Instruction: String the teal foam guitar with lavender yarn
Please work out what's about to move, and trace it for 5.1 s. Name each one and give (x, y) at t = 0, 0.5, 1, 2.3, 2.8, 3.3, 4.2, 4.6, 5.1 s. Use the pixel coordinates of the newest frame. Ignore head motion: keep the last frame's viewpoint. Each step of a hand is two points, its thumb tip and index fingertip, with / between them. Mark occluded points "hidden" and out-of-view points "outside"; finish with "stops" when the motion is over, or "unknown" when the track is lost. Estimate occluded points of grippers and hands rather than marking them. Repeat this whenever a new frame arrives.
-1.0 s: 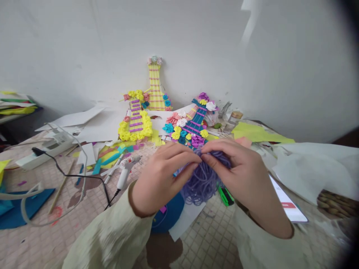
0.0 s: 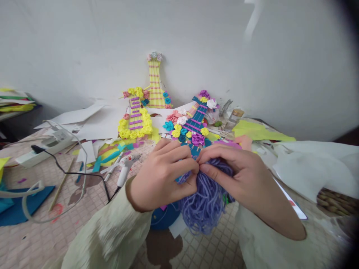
lavender yarn bundle: (204, 196) (205, 193) (205, 195) (194, 189) (195, 200) (193, 203) (195, 159) (196, 179) (199, 188)
left hand: (194, 168)/(194, 175) (194, 169)/(195, 175) (197, 170)/(199, 172) (194, 167)/(197, 169) (195, 169)/(195, 173) (191, 167)/(190, 172) (186, 154)/(193, 146) (188, 158)/(201, 155) (197, 165)/(200, 144)
right hand: (204, 165)/(200, 167) (210, 161)/(207, 161) (208, 162)/(205, 165) (205, 173)/(201, 175) (204, 172)/(206, 177) (201, 170)/(204, 176) (214, 145)/(207, 147) (206, 165)/(204, 148) (206, 155)/(209, 151)

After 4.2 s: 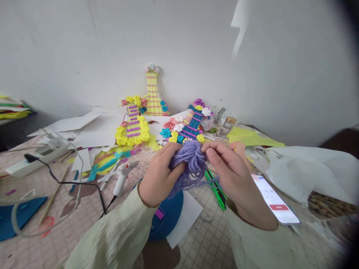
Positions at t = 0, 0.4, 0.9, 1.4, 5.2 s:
lavender yarn bundle: (191, 166) (191, 185) (193, 194) (181, 170) (214, 262)
left hand: (182, 161)/(188, 154) (184, 165)/(196, 162) (192, 171)/(194, 152) (160, 144)/(166, 129) unknown
right hand: (207, 152)/(201, 155) (200, 172)/(198, 155) (200, 162)/(203, 158) (203, 163)/(192, 157) (264, 157)/(261, 153)

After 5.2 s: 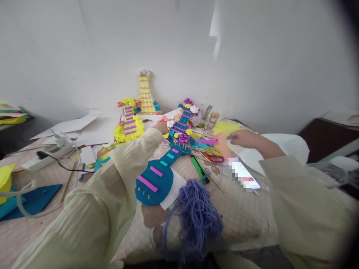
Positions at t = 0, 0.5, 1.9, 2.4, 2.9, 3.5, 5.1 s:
lavender yarn bundle: (195, 217) (197, 220) (189, 97) (209, 107) (207, 142) (205, 142) (203, 144)
right hand: (231, 141)/(228, 138) (213, 196)/(211, 196) (254, 245)/(251, 265) unknown

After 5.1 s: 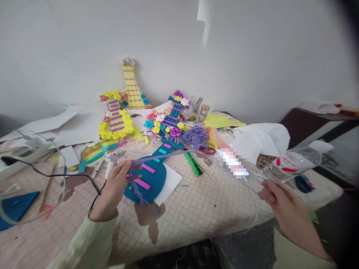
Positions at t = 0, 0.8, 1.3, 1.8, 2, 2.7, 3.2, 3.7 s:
lavender yarn bundle: (195, 137) (188, 141) (188, 139) (182, 138) (183, 141) (186, 141) stops
left hand: (134, 161)/(136, 163) (97, 177)/(95, 191) (46, 191)/(66, 170) (101, 173)/(106, 145) (126, 175)/(117, 142) (141, 168)/(121, 140) (153, 168)/(156, 161) (165, 190)/(169, 189)
right hand: (263, 182)/(263, 188) (192, 137)/(191, 139) (210, 134)/(208, 138) (180, 156)/(176, 150) (154, 180)/(153, 172) (167, 180)/(167, 176) (170, 186)/(173, 189) (171, 194)/(172, 195)

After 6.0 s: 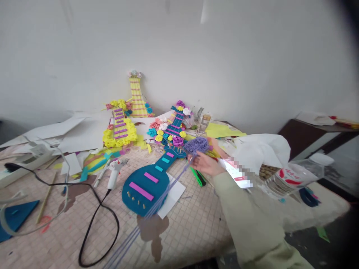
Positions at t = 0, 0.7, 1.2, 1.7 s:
lavender yarn bundle: (197, 146) (215, 94) (181, 164) (166, 170)
magenta foam strip: hidden (228, 110) (188, 202) (177, 211)
right hand: (197, 151)/(195, 155) (211, 93)/(219, 92) (190, 134)/(196, 141) (219, 138)/(219, 144)

